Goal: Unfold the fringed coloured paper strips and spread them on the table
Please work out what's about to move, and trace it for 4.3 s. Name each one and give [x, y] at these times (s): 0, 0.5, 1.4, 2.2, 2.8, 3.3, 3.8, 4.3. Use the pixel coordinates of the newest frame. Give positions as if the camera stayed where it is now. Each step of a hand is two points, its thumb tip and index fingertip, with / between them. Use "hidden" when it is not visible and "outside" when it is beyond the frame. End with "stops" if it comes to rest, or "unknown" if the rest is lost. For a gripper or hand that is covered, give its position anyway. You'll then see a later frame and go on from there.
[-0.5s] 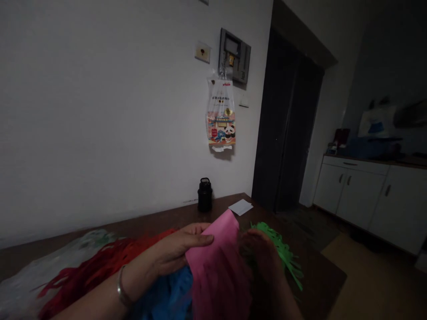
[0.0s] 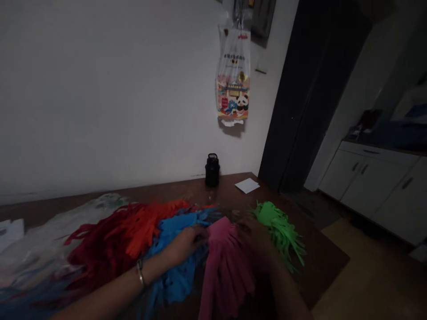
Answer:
pink fringed paper sheet: [225, 258] [224, 263] stops
left hand: [205, 240]/[209, 241] [205, 264]/[212, 270] [210, 259]/[213, 265] [219, 265]/[216, 273] [216, 251]/[206, 263] [214, 250]/[209, 265] [212, 252]/[214, 259] [213, 252]/[210, 262]
right hand: [237, 230]/[233, 226] [229, 251]/[226, 255] [226, 242]/[224, 244] [216, 245]/[216, 250] [208, 259]/[215, 260] [214, 250]/[213, 254] stops

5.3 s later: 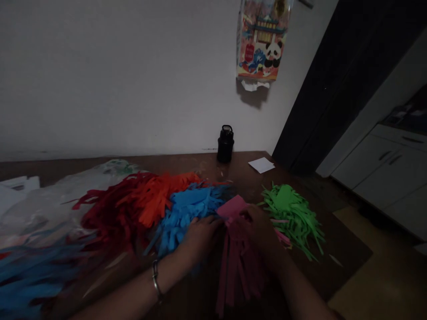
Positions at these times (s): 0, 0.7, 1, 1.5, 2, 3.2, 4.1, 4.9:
pink fringed paper sheet: [239, 247] [240, 251] [240, 252] [240, 253] [239, 254] stops
left hand: [222, 229]/[227, 224] [226, 222]/[220, 233] [226, 222]/[223, 230] [227, 224]/[228, 231] [226, 224]/[229, 231] [226, 230]/[229, 235] [227, 226]/[229, 233] [228, 225]/[230, 230]
right hand: [237, 219]/[239, 218] [225, 229]/[227, 231] [224, 230]/[229, 227] [226, 225]/[228, 227] [227, 226]/[229, 227] [227, 231]/[226, 223] [235, 226]/[225, 220] [232, 226]/[223, 221]

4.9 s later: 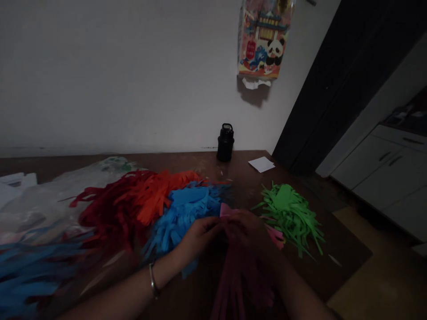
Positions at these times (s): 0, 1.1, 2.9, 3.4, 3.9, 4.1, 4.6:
pink fringed paper sheet: [238, 256] [238, 253] outside hidden hidden outside outside
left hand: [227, 224]/[229, 229] [222, 235]/[225, 236] outside/[303, 209] unknown
right hand: [231, 225]/[222, 220] [237, 219]/[233, 220] unknown

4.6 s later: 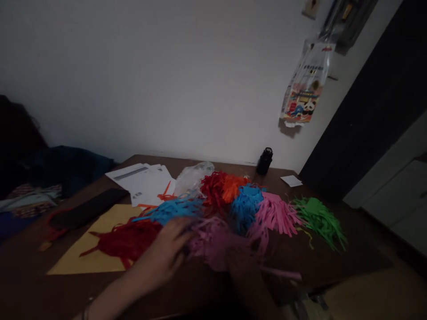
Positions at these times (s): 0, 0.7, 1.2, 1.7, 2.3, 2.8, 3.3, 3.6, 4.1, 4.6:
pink fringed paper sheet: [220, 245] [220, 261] [222, 261] [222, 261] [222, 259] [222, 259] [223, 257] [217, 257] [219, 262] [222, 260]
left hand: [179, 248]/[200, 235] [203, 284]/[209, 287] [203, 280]/[211, 284] [202, 279]/[209, 284] [199, 283]/[211, 283] [199, 283]/[210, 282] [201, 286]/[214, 283] [195, 287]/[202, 292] [198, 281]/[211, 257] [213, 283]/[224, 276]
right hand: [231, 258]/[220, 256] [235, 284]/[232, 284] [234, 286]/[232, 287] [232, 283]/[229, 286] [213, 285]/[208, 284] [211, 288]/[208, 287] [212, 284]/[207, 274] [221, 275]/[214, 270] [232, 278]/[220, 274] [229, 281]/[217, 278]

